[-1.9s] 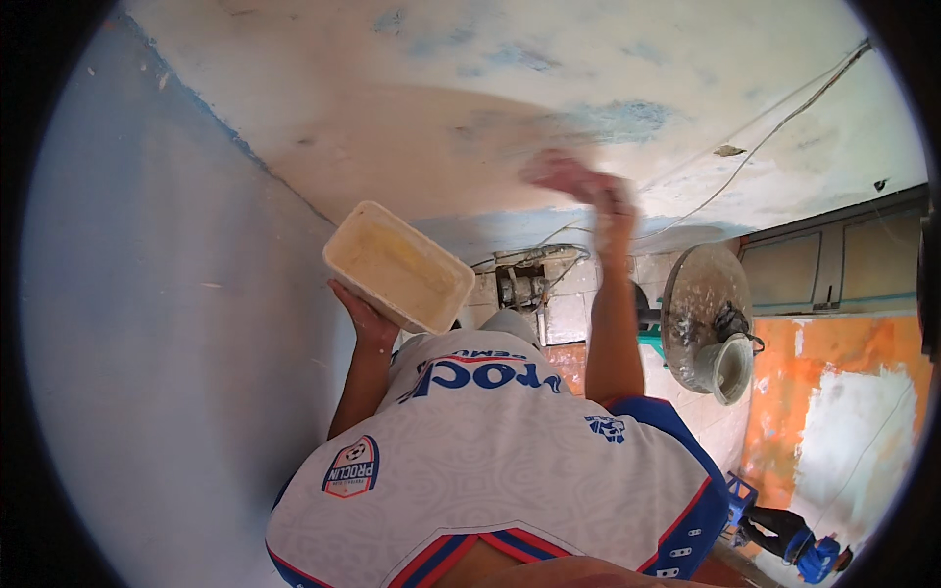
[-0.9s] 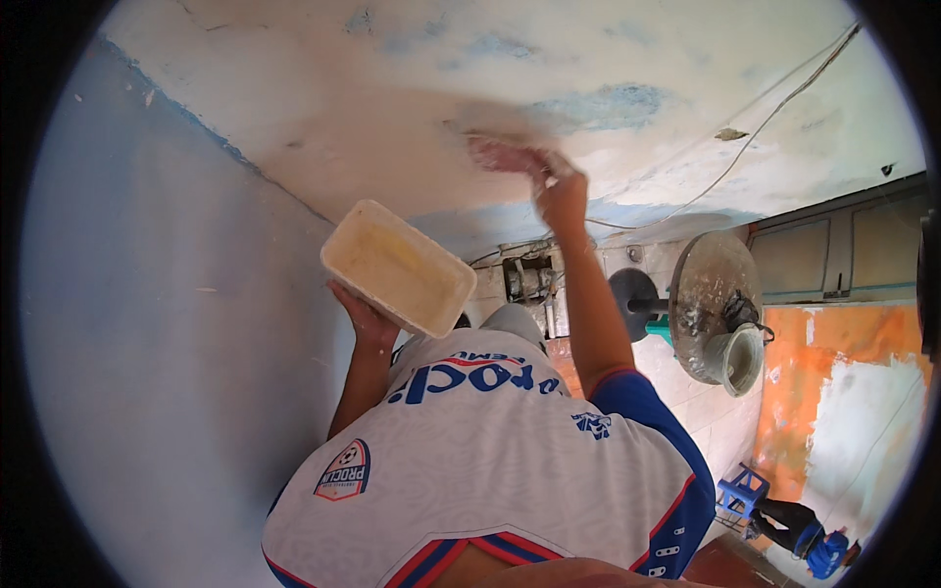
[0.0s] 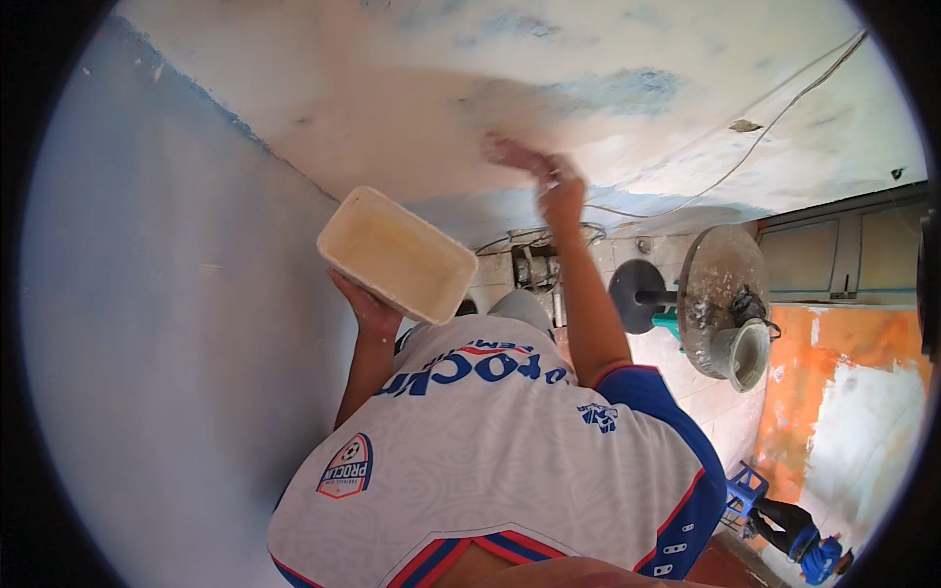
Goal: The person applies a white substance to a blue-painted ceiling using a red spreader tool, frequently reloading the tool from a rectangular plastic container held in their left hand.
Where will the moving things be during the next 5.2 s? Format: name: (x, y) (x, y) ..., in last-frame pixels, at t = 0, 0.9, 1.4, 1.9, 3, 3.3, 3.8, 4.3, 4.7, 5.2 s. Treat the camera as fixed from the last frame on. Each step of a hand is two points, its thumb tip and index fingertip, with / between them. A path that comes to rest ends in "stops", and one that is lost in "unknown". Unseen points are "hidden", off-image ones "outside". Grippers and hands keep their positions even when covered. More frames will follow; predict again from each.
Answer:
white rectangular plastic container: hidden (412, 264) (399, 261) (399, 250) hidden hidden (396, 250) (399, 248) (416, 247) (414, 267)
red spreader tool: (519, 156) (524, 155) (497, 162) (519, 117) (651, 124) (519, 124) (561, 130) (613, 122) (581, 131) (536, 128)
right hand: (542, 166)/(546, 156) (547, 168)/(551, 156) (522, 180)/(524, 160) (544, 130)/(550, 121) (670, 142)/(672, 132) (545, 134)/(551, 126) (583, 143)/(592, 131) (633, 134)/(637, 121) (610, 140)/(615, 129) (569, 142)/(571, 134)

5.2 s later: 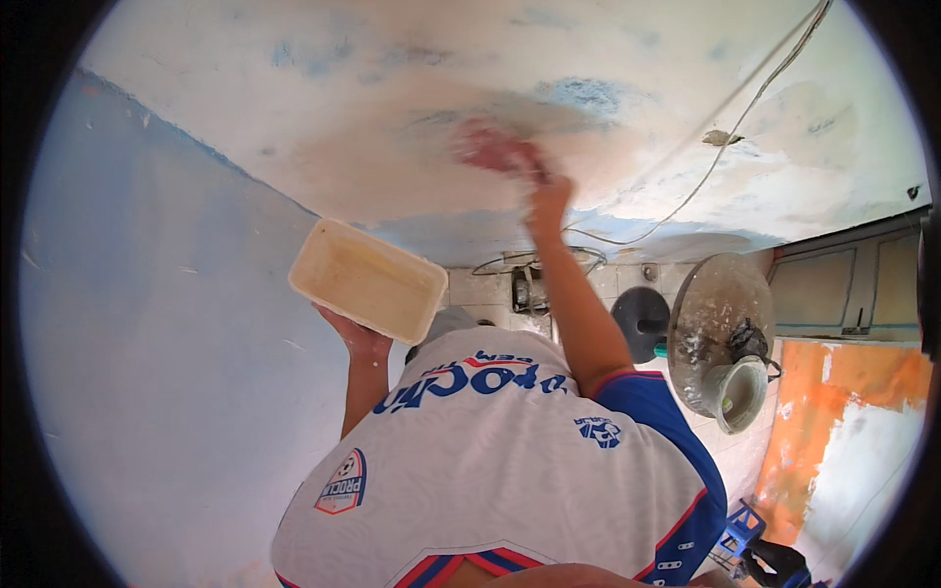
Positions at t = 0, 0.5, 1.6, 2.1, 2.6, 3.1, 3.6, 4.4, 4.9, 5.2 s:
white rectangular plastic container: (368, 282) (368, 274) (363, 276) (346, 265) (344, 264) (337, 272) (339, 269) (328, 266) hidden hidden
red spreader tool: (497, 151) (500, 160) (449, 147) (450, 148) (440, 160) (444, 170) (473, 155) (640, 148) (679, 167) (485, 140)
left hand: (312, 291)/(344, 251) (310, 289)/(341, 247) (304, 282)/(340, 246) (294, 260)/(325, 230) (291, 264)/(323, 233) (290, 273)/(320, 239) (295, 265)/(327, 234) (292, 263)/(322, 232) unknown
right hand: (530, 165)/(535, 157) (528, 169)/(537, 158) (467, 155)/(480, 141) (478, 156)/(491, 144) (459, 173)/(468, 160) (461, 181)/(472, 168) (543, 162)/(547, 153) (662, 172)/(668, 173) (690, 190)/(687, 185) (506, 153)/(514, 149)

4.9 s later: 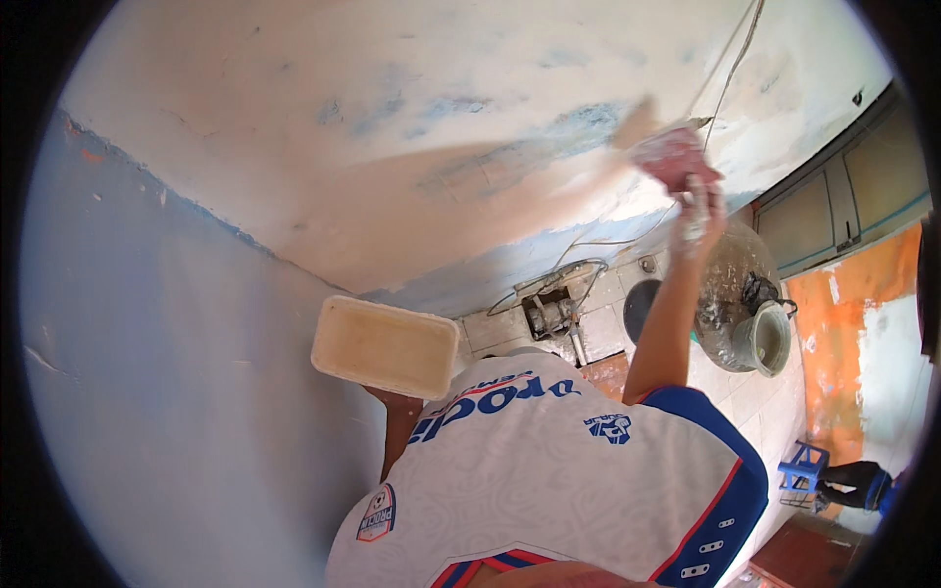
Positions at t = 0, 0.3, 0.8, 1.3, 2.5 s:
red spreader tool: (675, 160) (501, 177) (467, 190) (451, 211) (553, 189)
right hand: (690, 176)/(684, 174) (524, 185)/(528, 180) (491, 195)/(493, 188) (480, 214)/(484, 203) (571, 194)/(574, 184)

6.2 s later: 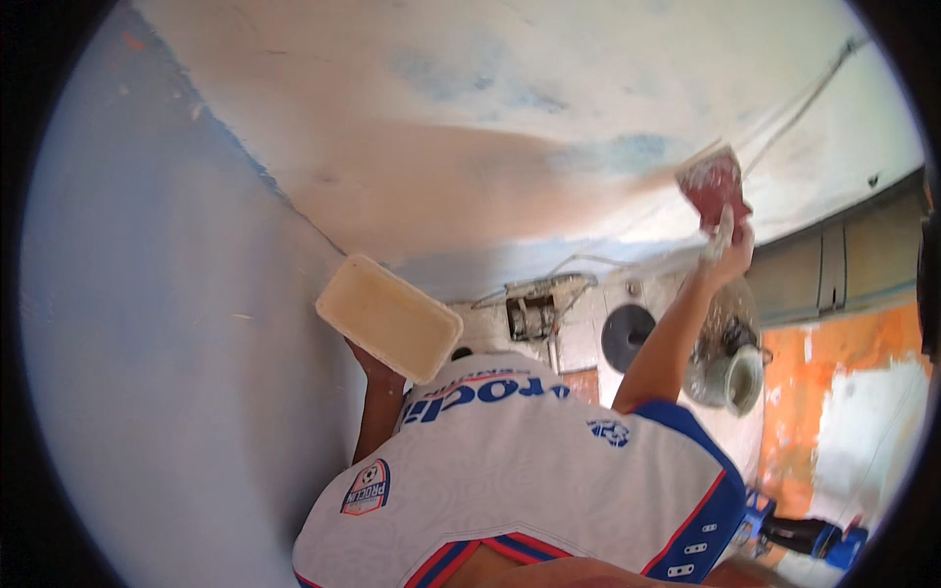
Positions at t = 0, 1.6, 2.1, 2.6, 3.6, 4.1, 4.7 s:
white rectangular plastic container: hidden hidden hidden hidden (425, 325) (430, 314) (482, 315)
red spreader tool: (713, 187) (476, 224) (573, 229) (686, 186) (586, 241) (695, 161) (640, 189)
right hand: (712, 203)/(716, 203) (499, 227)/(505, 220) (598, 237)/(601, 234) (692, 200)/(695, 200) (613, 250)/(617, 246) (710, 175)/(713, 170) (670, 189)/(672, 180)

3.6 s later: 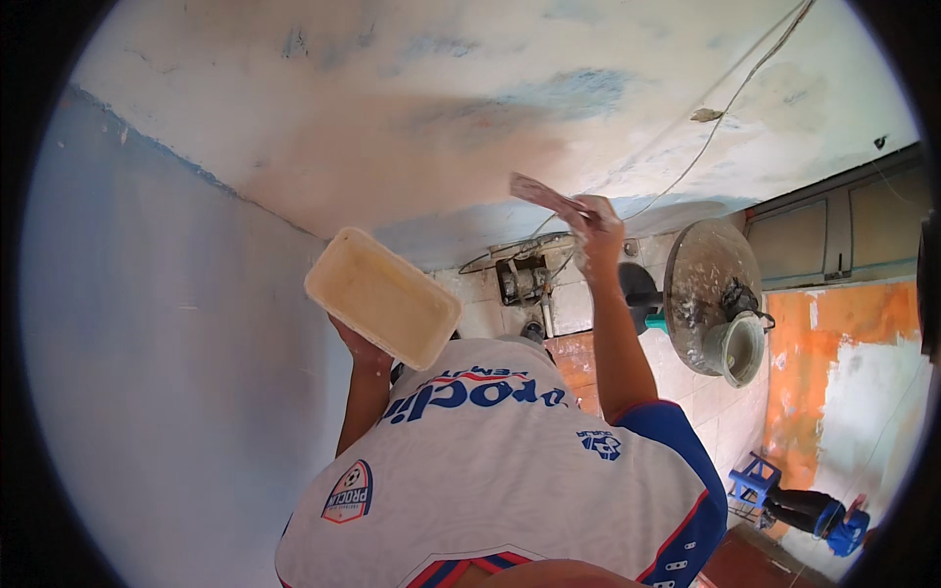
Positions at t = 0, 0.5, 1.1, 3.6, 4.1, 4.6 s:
white rectangular plastic container: (382, 298) (391, 286) (440, 284) hidden hidden hidden
red spreader tool: (548, 198) (667, 102) (601, 137) (439, 154) (416, 171) (528, 148)
left hand: (328, 305)/(353, 273) (332, 301)/(362, 271) (380, 297)/(408, 258) unknown
right hand: (580, 207)/(583, 202) (685, 118)/(689, 113) (637, 134)/(640, 124) (494, 149)/(497, 137) (459, 162)/(464, 152) (567, 157)/(575, 146)

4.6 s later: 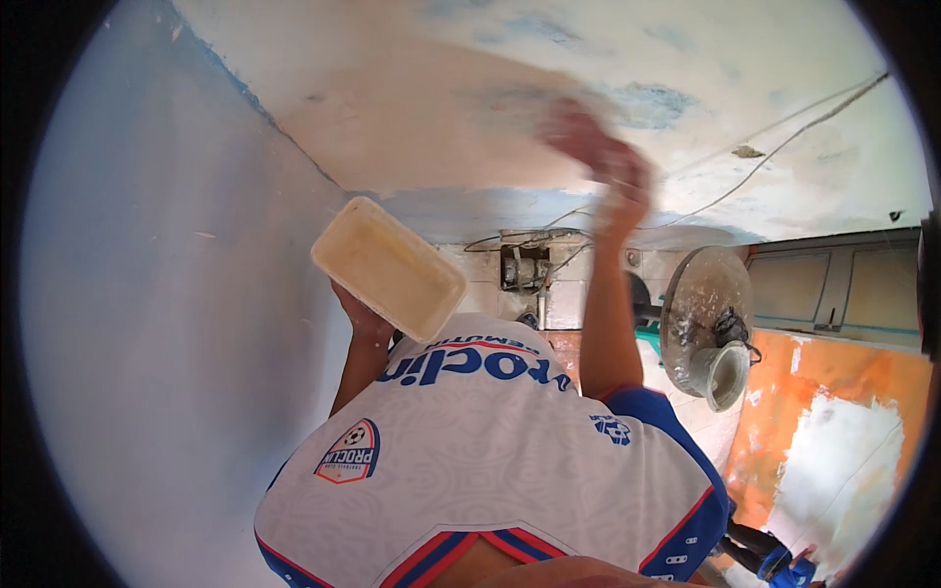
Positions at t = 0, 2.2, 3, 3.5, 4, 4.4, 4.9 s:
red spreader tool: (585, 141) (616, 118) (700, 160) (696, 145) (639, 126) (488, 154) (568, 163)
right hand: (621, 159)/(629, 151) (655, 135)/(660, 134) (707, 179)/(707, 176) (705, 166)/(706, 169) (663, 142)/(664, 139) (525, 164)/(536, 160) (613, 173)/(618, 170)

